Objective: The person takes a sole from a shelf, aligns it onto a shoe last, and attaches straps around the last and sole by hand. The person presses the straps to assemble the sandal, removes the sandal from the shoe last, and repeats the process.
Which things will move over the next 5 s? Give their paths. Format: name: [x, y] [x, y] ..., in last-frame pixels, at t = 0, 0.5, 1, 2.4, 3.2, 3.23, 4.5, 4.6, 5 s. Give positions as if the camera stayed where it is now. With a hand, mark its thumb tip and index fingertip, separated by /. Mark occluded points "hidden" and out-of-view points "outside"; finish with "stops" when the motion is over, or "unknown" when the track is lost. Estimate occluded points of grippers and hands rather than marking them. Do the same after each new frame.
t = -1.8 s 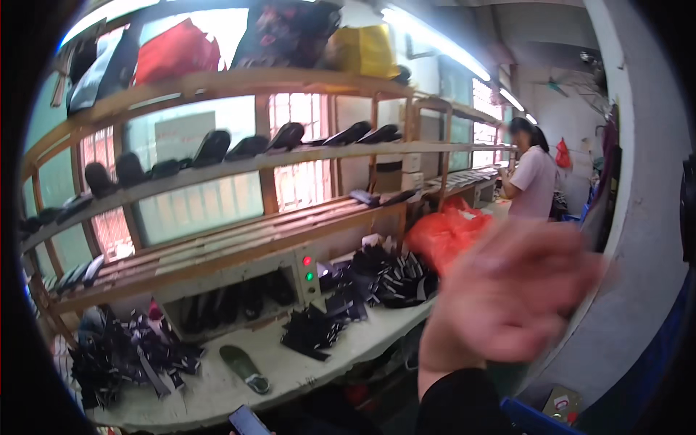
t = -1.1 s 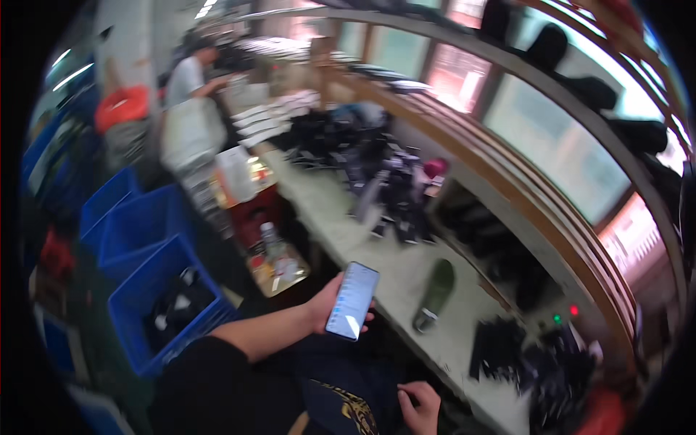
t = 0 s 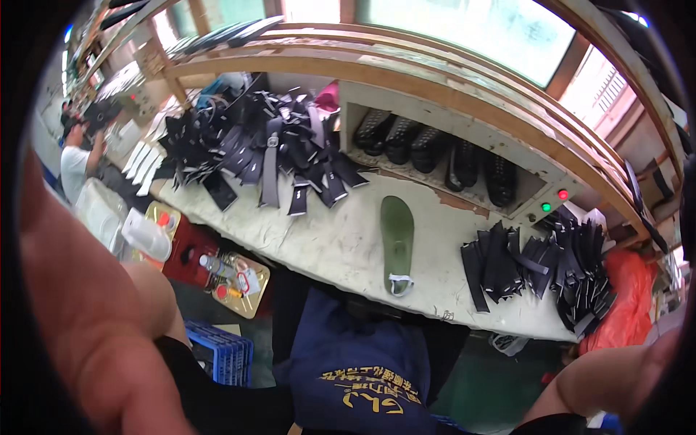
black sandal sole: [428, 148] [428, 148] hidden [423, 161] [442, 153] [443, 153] [329, 298] [331, 298] [336, 295]

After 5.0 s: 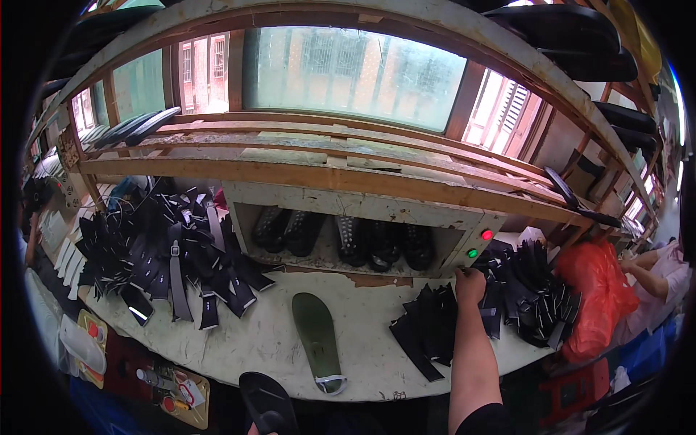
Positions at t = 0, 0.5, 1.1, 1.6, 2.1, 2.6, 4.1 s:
green shoe last: [318, 341] [318, 341] [314, 361] [268, 416] [267, 428] outside outside
black sandal sole: [270, 407] [274, 415] [287, 396] [282, 396] [283, 410] outside [311, 395]
left hand: outside/[275, 416] [280, 434]/[276, 416] [285, 401]/[286, 389] [242, 403]/[271, 395] [234, 419]/[270, 407] outside outside/[322, 429]
right hand: [458, 271]/[465, 271] [448, 291]/[467, 274] [333, 380]/[334, 364] outside outside outside [421, 395]/[418, 385]

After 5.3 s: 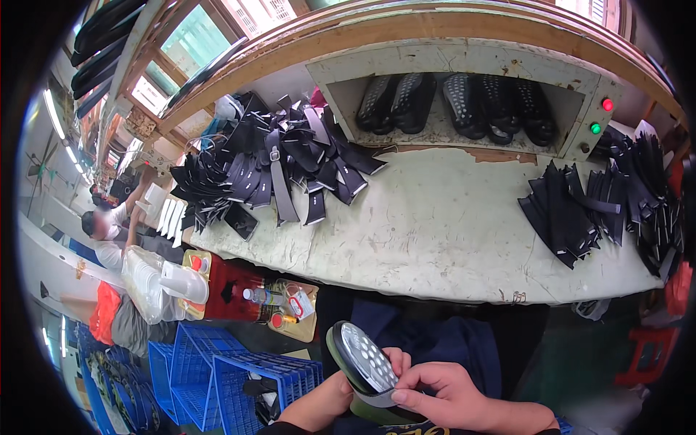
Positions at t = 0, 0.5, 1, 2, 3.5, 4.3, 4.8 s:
green shoe last: [353, 386] [347, 389] [344, 389] [353, 390] [457, 412] [442, 422] [434, 427]
black sandal sole: [365, 361] [364, 370] [363, 372] [379, 386] [447, 377] [447, 379] [456, 383]
plain grey strap: [381, 400] [381, 409] [380, 411] [400, 422] [458, 403] [455, 413] [459, 416]
left hand: [342, 392]/[400, 372] [332, 398]/[396, 377] [347, 398]/[396, 378] [374, 402]/[417, 381] [451, 427]/[416, 424] [447, 418]/[427, 410] [456, 414]/[437, 395]
right hand: [396, 399]/[397, 396] [395, 406]/[398, 402] [392, 405]/[395, 403] [396, 390]/[406, 332] [466, 389]/[477, 374] [466, 397]/[476, 383] [466, 397]/[476, 385]

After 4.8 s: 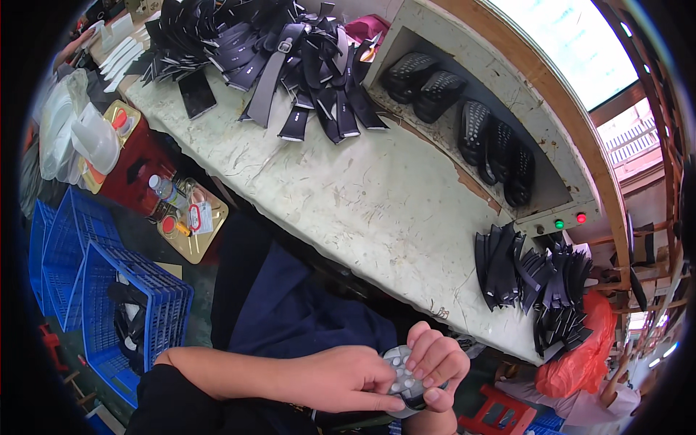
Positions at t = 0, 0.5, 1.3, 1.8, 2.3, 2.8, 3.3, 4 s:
green shoe last: [375, 421] [355, 363] [336, 295] [339, 329] [333, 338] [322, 340] [302, 374] [308, 382]
black sandal sole: [402, 378] [369, 380] [362, 283] [375, 311] [362, 335] [349, 323] [314, 328] [318, 330]
plain grey strap: [405, 412] [405, 391] [344, 279] [349, 311] [345, 314] [333, 321] [301, 345] [309, 357]
grey buckle strap: hidden hidden [351, 90] [330, 372] [326, 367] [313, 384] [313, 400] [316, 401]
left hand: [395, 409]/[371, 385] [401, 389]/[411, 354] [307, 308]/[343, 305] [310, 361]/[345, 325] [326, 375]/[336, 323] [312, 343]/[348, 325] [254, 343]/[336, 315] [270, 349]/[343, 321]
right hand: [423, 396]/[429, 385] [422, 373]/[424, 370] [375, 96]/[373, 98] [376, 369]/[376, 378] [376, 375]/[364, 372] [356, 391]/[357, 390] [343, 410]/[349, 409] [347, 400]/[353, 405]

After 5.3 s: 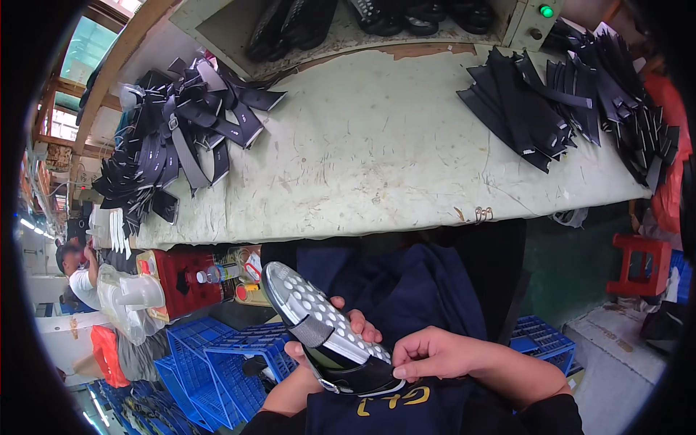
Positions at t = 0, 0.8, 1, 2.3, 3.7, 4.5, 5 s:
green shoe last: [326, 358] [334, 384] [335, 384] [401, 312] [393, 331] hidden hidden
black sandal sole: [324, 322] [326, 340] [322, 333] [368, 302] [360, 314] [371, 300] [362, 293]
plain grey strap: [311, 331] [321, 362] [329, 361] [388, 285] [384, 295] [398, 282] [384, 268]
grey buckle strap: [350, 381] [356, 391] [354, 393] [403, 362] [403, 381] [383, 374] [386, 362]
left hand: [293, 353]/[337, 302] [289, 372]/[337, 319] [328, 344]/[343, 303] [364, 344]/[401, 293] [378, 348]/[368, 290] [392, 339]/[371, 287] [386, 324]/[363, 282]
right hand: [396, 373]/[400, 376] [390, 344]/[386, 311] [356, 351]/[332, 296] [414, 331]/[439, 326] [403, 385]/[421, 382] [387, 377]/[404, 374] [370, 355]/[390, 366]

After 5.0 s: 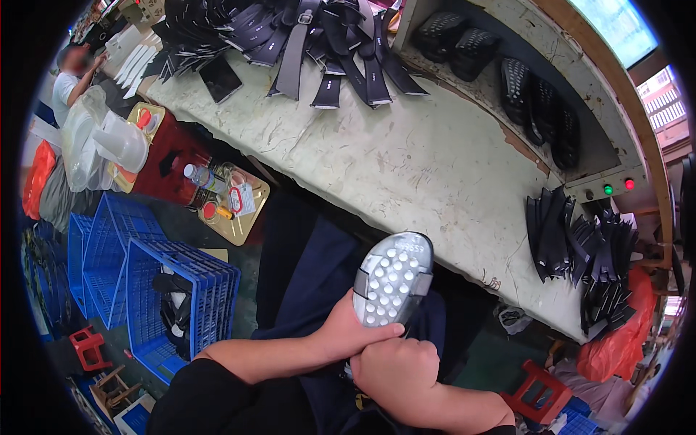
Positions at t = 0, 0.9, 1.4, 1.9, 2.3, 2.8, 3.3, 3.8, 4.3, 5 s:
green shoe last: hidden hidden hidden hidden hidden hidden [378, 299] [328, 278] [358, 288] [535, 244]
black sandal sole: [388, 294] [382, 297] [390, 301] [409, 308] [400, 308] [398, 309] [350, 287] [307, 284] [335, 253] [419, 289]
plain grey strap: [421, 284] [413, 270] [423, 279] [443, 281] [433, 278] [432, 289] [369, 292] [307, 247] [350, 279] [415, 269]
grey buckle strap: [381, 361] [391, 345] [394, 349] [412, 352] [409, 352] [403, 359] [392, 338] [342, 299] [402, 317] [426, 327]
left hand: [402, 329]/[388, 284] [397, 319]/[394, 282] [404, 324]/[396, 282] [378, 306]/[396, 284] [368, 366]/[374, 286] [369, 374]/[382, 297] [369, 371]/[381, 283] [284, 294]/[355, 246] [345, 355]/[387, 237] [405, 305]/[442, 258]
right hand: [369, 350]/[387, 366] [386, 352]/[410, 307] [377, 360]/[409, 298] [404, 359]/[411, 313] [399, 379]/[403, 310] [392, 375]/[407, 307] [374, 360]/[436, 301] [363, 362]/[382, 325] [382, 342]/[416, 294] [450, 340]/[494, 307]

